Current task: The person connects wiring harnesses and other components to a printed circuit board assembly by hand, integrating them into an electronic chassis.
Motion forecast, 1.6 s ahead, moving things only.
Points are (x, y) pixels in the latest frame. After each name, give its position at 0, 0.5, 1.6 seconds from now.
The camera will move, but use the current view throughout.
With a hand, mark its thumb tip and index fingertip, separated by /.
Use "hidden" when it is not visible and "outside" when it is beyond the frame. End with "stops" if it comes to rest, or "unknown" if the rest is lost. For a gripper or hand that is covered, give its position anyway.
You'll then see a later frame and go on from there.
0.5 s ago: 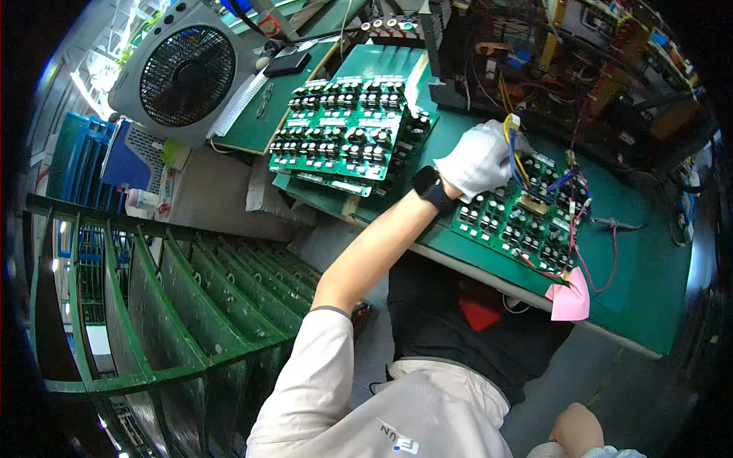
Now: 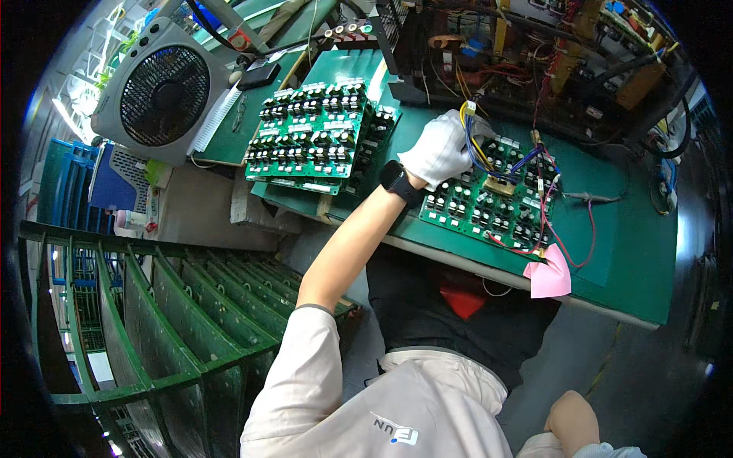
left hand: (474, 139)/(484, 135) (480, 142)/(490, 133) (467, 146)/(466, 143)
right hand: (585, 387)/(592, 369) (629, 342)/(623, 322) (545, 296)/(569, 267)

